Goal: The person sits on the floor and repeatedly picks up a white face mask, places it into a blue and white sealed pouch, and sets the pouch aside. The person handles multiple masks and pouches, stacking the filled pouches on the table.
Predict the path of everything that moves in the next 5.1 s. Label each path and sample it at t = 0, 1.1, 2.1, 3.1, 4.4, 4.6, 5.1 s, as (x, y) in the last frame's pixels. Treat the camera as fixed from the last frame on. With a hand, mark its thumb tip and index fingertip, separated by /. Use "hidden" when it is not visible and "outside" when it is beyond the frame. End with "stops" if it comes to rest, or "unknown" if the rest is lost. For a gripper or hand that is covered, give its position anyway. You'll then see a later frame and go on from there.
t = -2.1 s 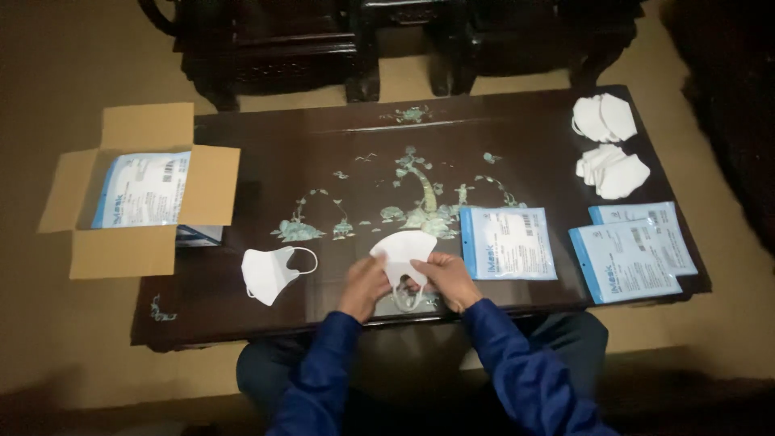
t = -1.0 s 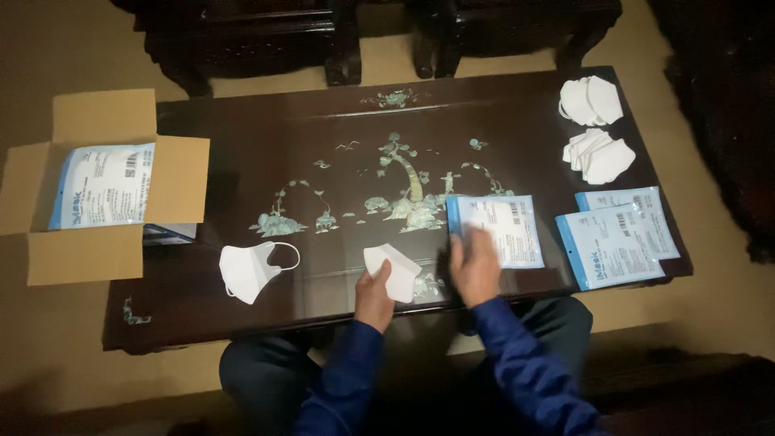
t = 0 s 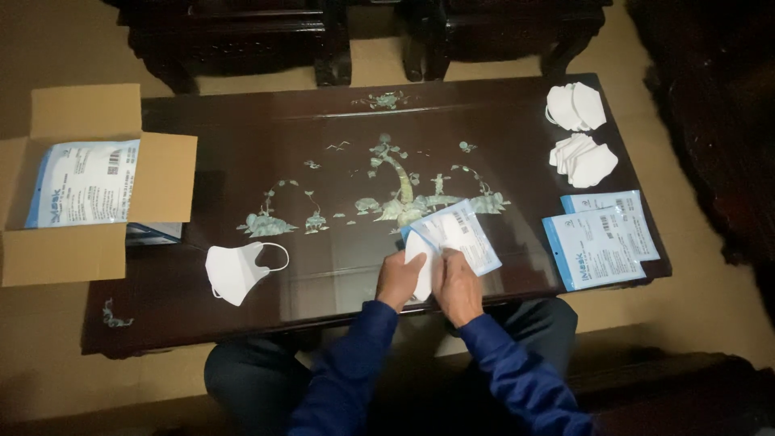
white face mask: (235, 272) (235, 272) (235, 272) (249, 265) (388, 271) (388, 277) (385, 271)
blue and white pouch: (453, 242) (422, 254) (499, 241) stops
left hand: (425, 256)/(421, 258) (415, 254)/(398, 250) (361, 264)/(355, 248) (240, 271)/(235, 269) (377, 269)/(367, 264) (381, 279)/(375, 263) (387, 250)/(384, 253)
right hand: (440, 260)/(445, 255) (427, 253)/(442, 226) (473, 242)/(484, 218) (401, 276)/(406, 253) (397, 269)/(393, 261) (412, 254)/(401, 254) (445, 237)/(451, 231)

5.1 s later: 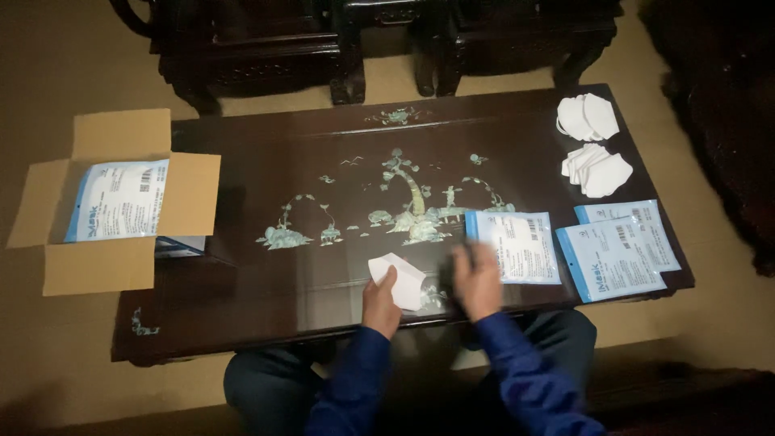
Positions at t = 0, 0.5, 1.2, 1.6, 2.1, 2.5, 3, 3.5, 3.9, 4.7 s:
white face mask: (398, 280) (408, 283) (437, 278) (441, 281) hidden hidden hidden hidden hidden hidden
blue and white pouch: (512, 247) (516, 245) (496, 249) (472, 253) (452, 260) (432, 272) (414, 268) (406, 259) (412, 269) (403, 255)
left hand: (400, 259)/(397, 263) (410, 266)/(409, 267) (442, 265)/(438, 268) (448, 270)/(439, 271) (440, 259)/(435, 262) (415, 268)/(406, 267) (402, 268)/(392, 260) (409, 271)/(404, 246) (395, 244)/(362, 238) (408, 271)/(401, 243)
right hand: (457, 246)/(463, 240) (482, 256)/(506, 244) (478, 272)/(482, 257) (462, 273)/(466, 263) (437, 285)/(440, 280) (465, 266)/(477, 254) (429, 272)/(438, 259) (418, 275)/(416, 252) (435, 281)/(428, 264) (413, 276)/(419, 249)

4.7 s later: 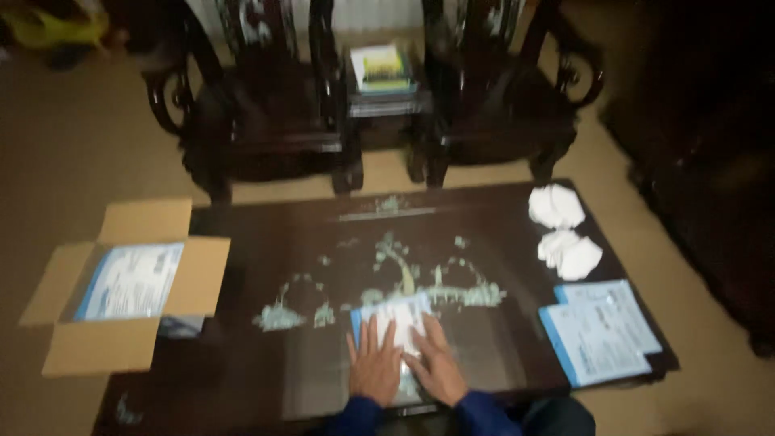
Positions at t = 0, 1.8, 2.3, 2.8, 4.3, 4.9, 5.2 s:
blue and white pouch: (395, 333) (115, 282) (115, 298) (111, 275) stops
stack of white face masks: (556, 206) (556, 206) (556, 206) (556, 206) (547, 211) (303, 316) (253, 333)
left hand: (400, 350)/(393, 321) (140, 262)/(116, 248) (153, 276)/(126, 255) (236, 312)/(222, 306) (339, 316)/(319, 301) (304, 322)/(296, 319) (249, 335)/(240, 329)

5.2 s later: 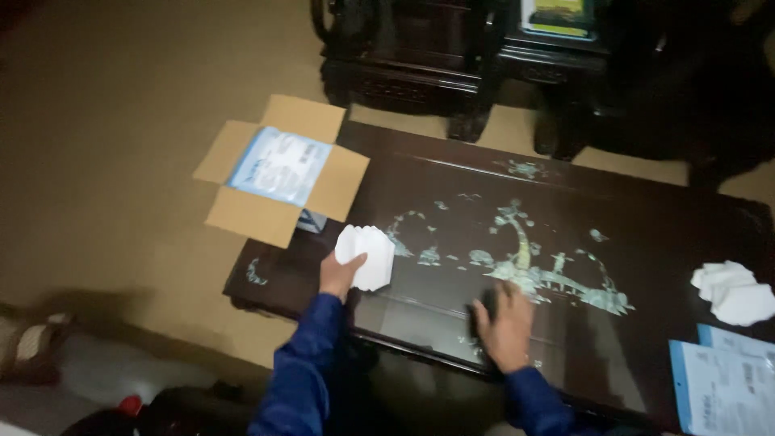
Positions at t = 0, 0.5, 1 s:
left hand: (364, 257)/(355, 247) (371, 262)/(342, 248) (447, 292)/(433, 276)
right hand: (476, 302)/(496, 282) (482, 313)/(506, 291) (494, 293)/(498, 274)

